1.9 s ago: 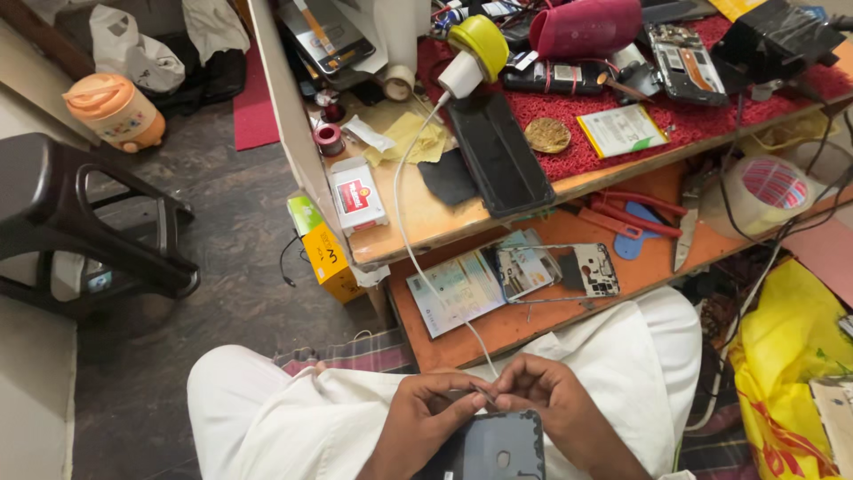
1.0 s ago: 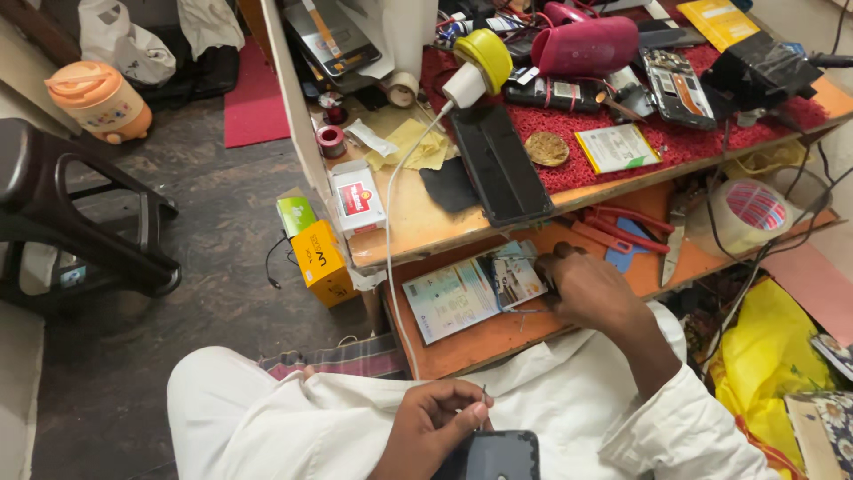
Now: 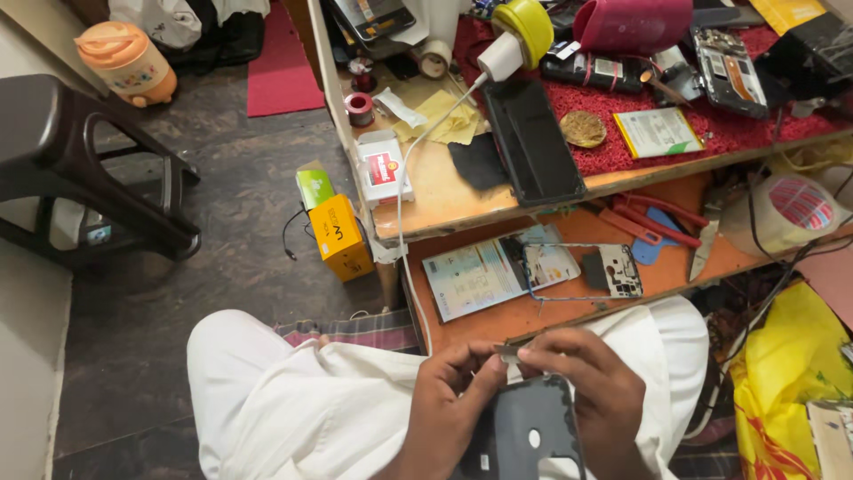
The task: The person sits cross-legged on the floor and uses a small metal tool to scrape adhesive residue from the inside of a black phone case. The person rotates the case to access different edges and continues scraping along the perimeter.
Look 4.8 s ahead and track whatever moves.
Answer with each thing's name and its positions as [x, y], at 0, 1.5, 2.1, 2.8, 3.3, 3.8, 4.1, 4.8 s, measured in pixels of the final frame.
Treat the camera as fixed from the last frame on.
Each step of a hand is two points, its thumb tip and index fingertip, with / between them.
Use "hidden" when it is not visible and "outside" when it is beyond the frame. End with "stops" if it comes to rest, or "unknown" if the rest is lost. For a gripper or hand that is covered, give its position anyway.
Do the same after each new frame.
black phone back cover: [522, 433] [545, 477] outside outside outside outside outside [376, 457]
metal tweezers: hidden hidden [502, 366] [496, 362] [492, 360] [515, 370] [514, 374] [449, 368]
small flat metal blade: [510, 353] [517, 369] [522, 371] [513, 312] [487, 262] stops
left hand: [501, 363]/[509, 355] [518, 387]/[518, 377] [510, 380]/[523, 356] [499, 377]/[501, 351] [501, 366]/[514, 356] [508, 375]/[530, 394] [508, 379]/[530, 398] [440, 335]/[474, 341]
right hand: [528, 378]/[530, 348] [513, 385]/[523, 369] [530, 388]/[530, 373] [532, 335]/[526, 321] [521, 332]/[502, 299] [527, 370]/[521, 363] [533, 365]/[533, 363] [509, 318]/[511, 310]

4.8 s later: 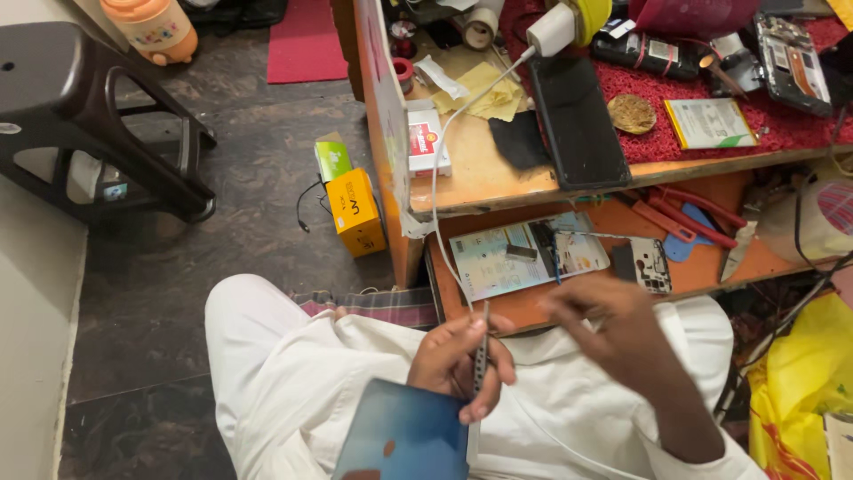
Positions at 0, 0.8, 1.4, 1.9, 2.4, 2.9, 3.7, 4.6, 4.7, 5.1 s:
black phone back cover: [404, 437] [470, 331] [471, 305] [464, 269] [482, 252] [494, 252] [458, 235] [427, 250] [464, 246] [468, 277]
metal tweezers: [481, 355] hidden hidden [580, 313] [545, 379] [539, 397] [528, 394] [531, 369] [552, 346] [580, 337]
left hand: [474, 321]/[508, 330] [408, 285]/[426, 270] [416, 291]/[457, 268] [408, 264]/[459, 230] [396, 218]/[490, 192] [402, 227]/[507, 189] [363, 241]/[454, 173] [385, 341]/[435, 173] [500, 288]/[474, 192] [496, 290]/[495, 277]
right hand: [546, 310]/[547, 302] [516, 350]/[505, 345] [496, 331]/[479, 301] [567, 325]/[550, 302] [545, 393]/[539, 364] [543, 411]/[543, 395] [525, 408]/[534, 383] [530, 390]/[535, 366] [551, 372]/[558, 348] [571, 342]/[577, 332]

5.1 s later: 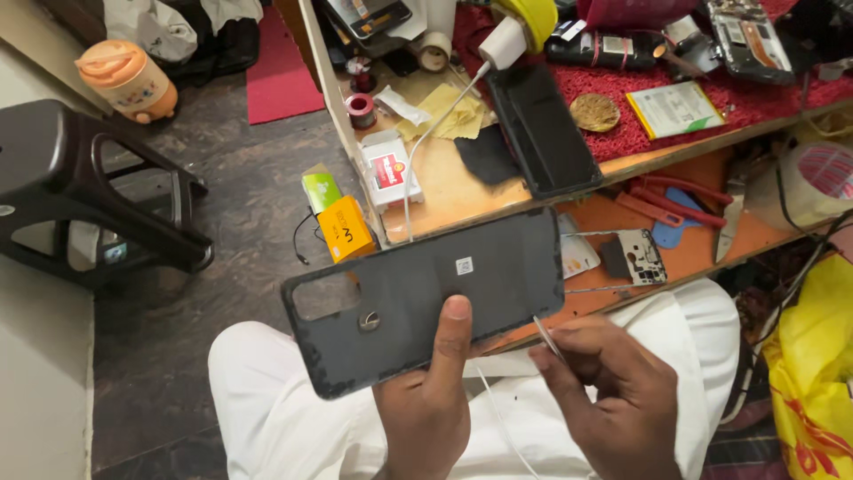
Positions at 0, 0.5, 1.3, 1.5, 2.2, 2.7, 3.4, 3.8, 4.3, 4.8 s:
black phone back cover: [426, 301] [432, 313] [453, 325] [441, 324] [439, 325] [441, 334] [447, 346] [446, 344] stops
metal tweezers: [552, 344] [570, 342] [553, 349] [573, 325] [548, 339] [562, 331] [576, 347] [578, 345] [585, 354] [564, 336]
left hand: [455, 312]/[456, 296] [471, 325]/[461, 307] [491, 335]/[485, 315] [480, 332]/[475, 312] [476, 334]/[474, 313] [482, 336]/[473, 311] [490, 347]/[482, 324] stops
right hand: [543, 350]/[549, 338] [558, 344]/[567, 328] [540, 354]/[546, 337] [573, 336]/[579, 314] [550, 345]/[553, 323] [560, 337]/[572, 321] [552, 348]/[568, 326] [554, 343]/[573, 327] [558, 340]/[571, 326] [557, 341]/[566, 331]

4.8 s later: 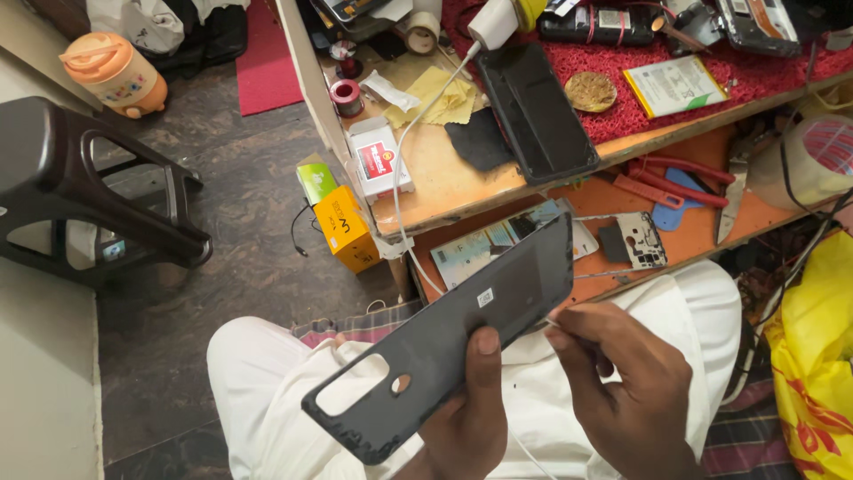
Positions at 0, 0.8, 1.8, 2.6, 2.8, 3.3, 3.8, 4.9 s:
black phone back cover: [443, 336] [446, 329] [452, 329] [455, 324] [454, 317] [451, 313] [455, 317] [464, 320]
metal tweezers: [560, 329] [559, 334] [551, 327] [547, 331] [560, 347] [559, 342] [564, 349] [546, 328]
left hand: [484, 338]/[480, 318] [488, 335]/[488, 319] [492, 333]/[494, 315] [491, 327]/[489, 313] [490, 326]/[488, 312] [490, 323]/[490, 313] [491, 328]/[487, 312] [496, 327]/[498, 316]
right hand: [552, 335]/[562, 325] [545, 335]/[559, 323] [552, 339]/[561, 323] [547, 341]/[553, 333] [533, 346]/[550, 325] [540, 343]/[553, 328] stops

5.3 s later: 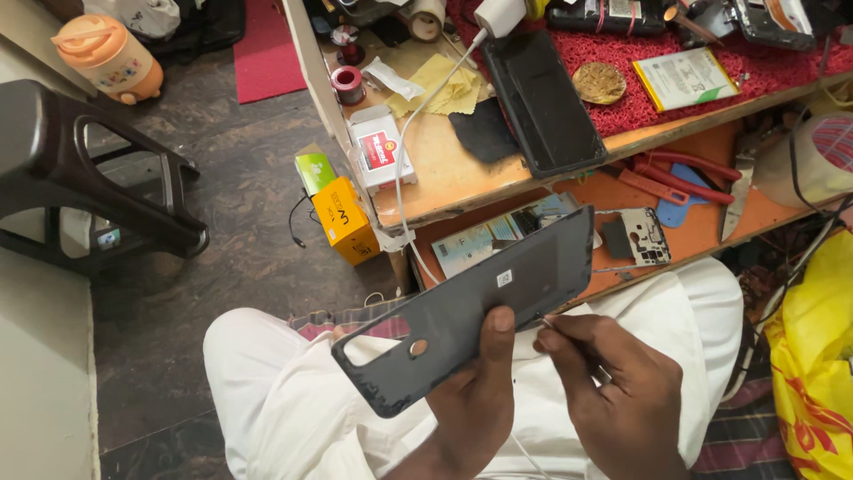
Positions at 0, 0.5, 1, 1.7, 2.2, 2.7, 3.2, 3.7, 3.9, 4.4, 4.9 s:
black phone back cover: [467, 308] [467, 306] [466, 303] [474, 272] [478, 276] [479, 279] [484, 281] stops
metal tweezers: [570, 344] [555, 326] [546, 324] [594, 323] [566, 298] [577, 314] [585, 319] [585, 326] [562, 301] stops
left hand: [501, 318]/[499, 306] [499, 315]/[495, 301] [502, 315]/[500, 301] [479, 308]/[480, 289] [483, 306]/[482, 290] [483, 307]/[482, 291] [489, 311]/[487, 297] [489, 312]/[486, 296] [492, 309]/[494, 304] [492, 312]/[490, 298] [493, 311]/[491, 297]
right hand: [547, 337]/[554, 325] [549, 335]/[552, 325] [550, 334]/[548, 323] [567, 322]/[576, 292] [567, 308]/[573, 288] [564, 309]/[570, 289] [558, 311]/[575, 288] [557, 313]/[574, 299] [565, 307]/[567, 295] [566, 310]/[563, 302] [563, 311]/[565, 302]

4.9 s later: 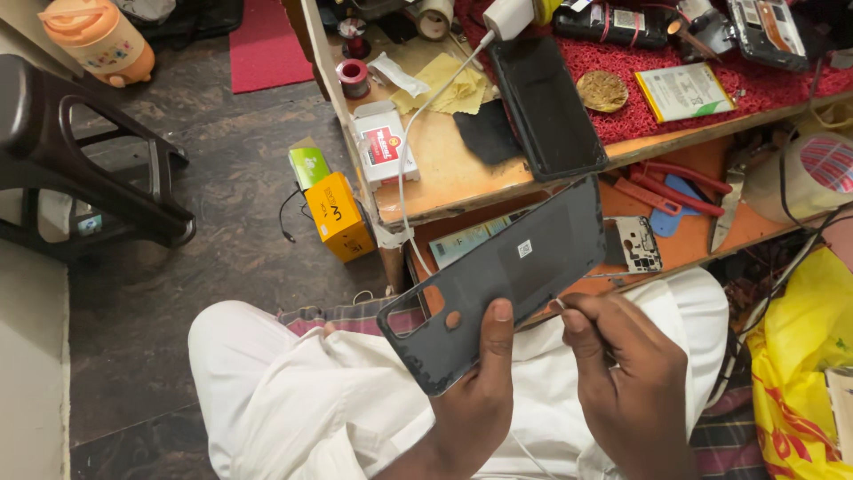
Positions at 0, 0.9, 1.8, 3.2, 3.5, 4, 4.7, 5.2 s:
metal tweezers: [565, 308] [561, 309] [557, 317] [555, 323] [544, 322] [554, 325] [546, 318] [547, 322]
right hand: [566, 315]/[569, 305] [563, 316]/[566, 306] [565, 319]/[560, 318] [548, 328]/[553, 314] [553, 330]/[551, 319] [546, 327]/[557, 314] [550, 330]/[553, 315] [551, 334]/[554, 325]

